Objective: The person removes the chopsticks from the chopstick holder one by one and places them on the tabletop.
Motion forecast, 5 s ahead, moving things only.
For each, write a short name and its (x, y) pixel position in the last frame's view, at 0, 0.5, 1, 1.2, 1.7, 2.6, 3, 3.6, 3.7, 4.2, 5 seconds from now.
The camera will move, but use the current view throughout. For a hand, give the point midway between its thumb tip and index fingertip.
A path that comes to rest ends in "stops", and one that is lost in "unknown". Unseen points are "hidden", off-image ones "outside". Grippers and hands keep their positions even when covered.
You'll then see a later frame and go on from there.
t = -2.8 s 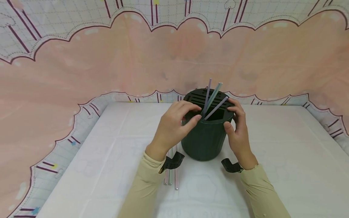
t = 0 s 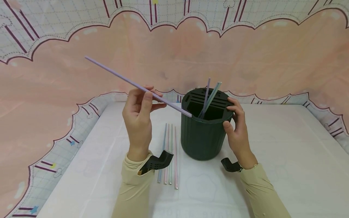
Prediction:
purple chopstick: (139, 87) (148, 93) (164, 116) (164, 119) (159, 134) (158, 149) (156, 150) (157, 142) stops
left hand: (149, 91) (153, 92) (165, 110) (164, 116) (159, 125) (157, 135) (158, 135) (165, 115) (168, 112) (181, 104) (195, 105)

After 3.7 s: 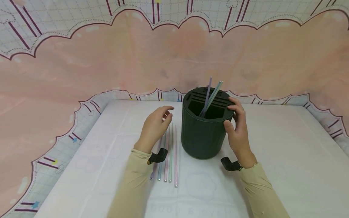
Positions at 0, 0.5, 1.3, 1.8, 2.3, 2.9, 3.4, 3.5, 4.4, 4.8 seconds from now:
purple chopstick: (208, 94) (208, 94) (208, 94) (211, 95) (207, 105) (200, 103) (189, 103) (187, 103) (146, 98) (137, 99)
left hand: (169, 112) (183, 104) (197, 105) (204, 106) (206, 110) (200, 111) (193, 107) (190, 106) (142, 91) (132, 90)

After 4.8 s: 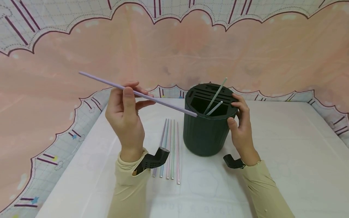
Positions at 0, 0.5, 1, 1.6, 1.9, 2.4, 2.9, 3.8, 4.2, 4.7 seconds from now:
purple chopstick: (138, 94) (150, 100) (156, 115) (155, 128) (155, 138) (156, 145) (155, 141) stops
left hand: (133, 85) (146, 86) (157, 101) (156, 116) (155, 122) (156, 128) (156, 123) (176, 103) (195, 107) (209, 110)

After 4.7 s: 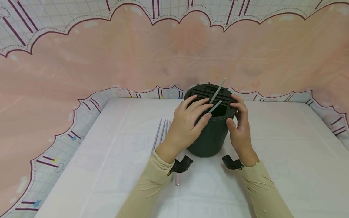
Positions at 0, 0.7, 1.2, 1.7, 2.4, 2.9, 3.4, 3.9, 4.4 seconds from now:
blue chopstick: (214, 108) (212, 106) (199, 100) (177, 98) (130, 87) (142, 93) (154, 116) (153, 126) (151, 139)
left hand: (207, 111) (206, 113) (199, 107) (177, 98) (126, 82) (139, 83) (154, 100) (154, 116) (151, 127)

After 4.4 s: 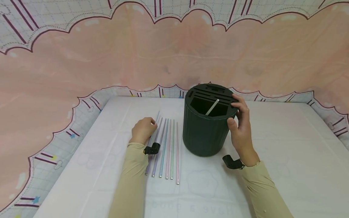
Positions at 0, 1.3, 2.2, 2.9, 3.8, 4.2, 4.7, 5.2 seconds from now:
green chopstick: (212, 107) (212, 107) (213, 102) (196, 97) (126, 82) (149, 92) (144, 121) (143, 139)
left hand: (152, 125) (181, 102) (206, 113) (198, 104) (129, 80) (146, 87) (144, 111) (144, 127)

